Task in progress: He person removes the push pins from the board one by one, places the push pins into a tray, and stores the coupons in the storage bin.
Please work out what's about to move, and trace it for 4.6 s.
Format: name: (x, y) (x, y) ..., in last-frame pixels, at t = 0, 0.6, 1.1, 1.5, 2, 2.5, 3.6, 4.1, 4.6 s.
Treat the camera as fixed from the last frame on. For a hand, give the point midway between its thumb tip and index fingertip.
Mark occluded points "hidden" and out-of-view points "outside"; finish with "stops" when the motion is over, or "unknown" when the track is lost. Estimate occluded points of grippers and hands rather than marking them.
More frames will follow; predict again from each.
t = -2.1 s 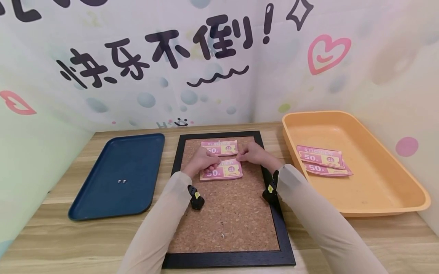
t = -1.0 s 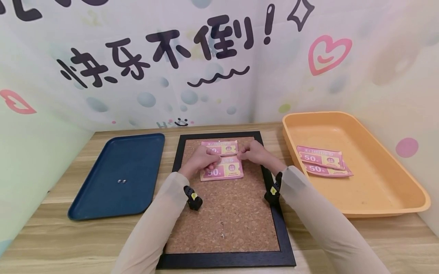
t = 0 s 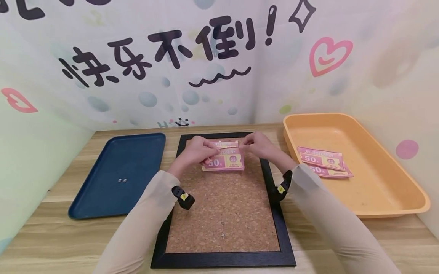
pink 50 coupon: (223, 160) (229, 153) (240, 150) (252, 145) (267, 142) (284, 139) (324, 134) (333, 136) (332, 140)
small silver push pin: (219, 151) (215, 148) (210, 148) (203, 150) (190, 153) (177, 155) (138, 160) (125, 165) (122, 168)
left hand: (218, 152) (214, 150) (209, 150) (201, 151) (188, 154) (175, 155) (137, 159) (125, 166) (120, 171)
right hand: (240, 148) (248, 142) (259, 138) (272, 134) (288, 132) (307, 129) (348, 127) (358, 131) (352, 135)

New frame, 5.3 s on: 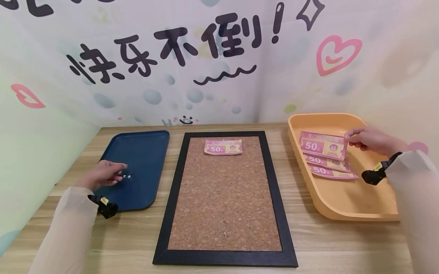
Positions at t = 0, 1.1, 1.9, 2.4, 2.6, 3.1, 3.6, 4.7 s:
left hand: (125, 170) (126, 172) (127, 173) (129, 169) (132, 164) (157, 151) (185, 147) (216, 138)
right hand: (342, 140) (344, 152) (344, 148) (326, 133) (314, 130) (277, 132) (252, 134) (239, 141)

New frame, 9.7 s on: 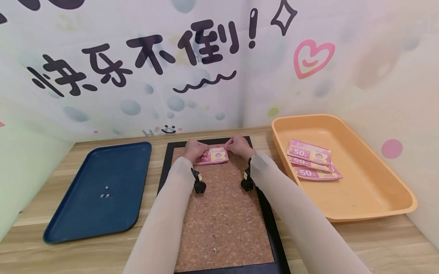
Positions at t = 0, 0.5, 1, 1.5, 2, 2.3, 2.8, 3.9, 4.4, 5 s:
pink 50 coupon: (212, 156) (212, 156) (212, 155) (213, 155) (210, 154) (210, 153) (215, 151) (237, 144) (256, 140) (276, 135)
small silver push pin: (209, 148) (208, 148) (209, 148) (210, 146) (208, 143) (205, 142) (202, 141) (185, 148) (165, 154) (143, 159)
left hand: (208, 149) (208, 149) (209, 149) (210, 149) (206, 146) (204, 146) (201, 143) (184, 149) (166, 153) (142, 159)
right hand: (224, 149) (224, 148) (224, 147) (225, 146) (224, 143) (223, 141) (228, 137) (253, 130) (272, 127) (296, 122)

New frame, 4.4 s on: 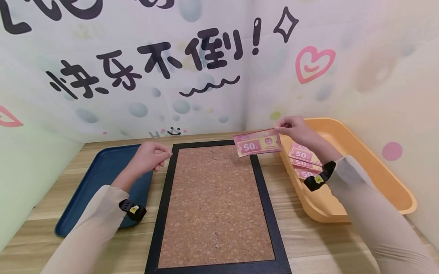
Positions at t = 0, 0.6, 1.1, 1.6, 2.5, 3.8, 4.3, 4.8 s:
pink 50 coupon: (258, 142) (278, 137) (293, 133) (305, 130) (311, 136) (308, 151) (307, 151) hidden
small silver push pin: (171, 155) (149, 159) (134, 162) (121, 169) (114, 175) (120, 181) (120, 182) hidden
left hand: (171, 153) (149, 158) (134, 162) (121, 168) (116, 178) (119, 184) (119, 184) unknown
right hand: (274, 130) (298, 125) (314, 121) (327, 119) (331, 129) (323, 147) (322, 148) unknown

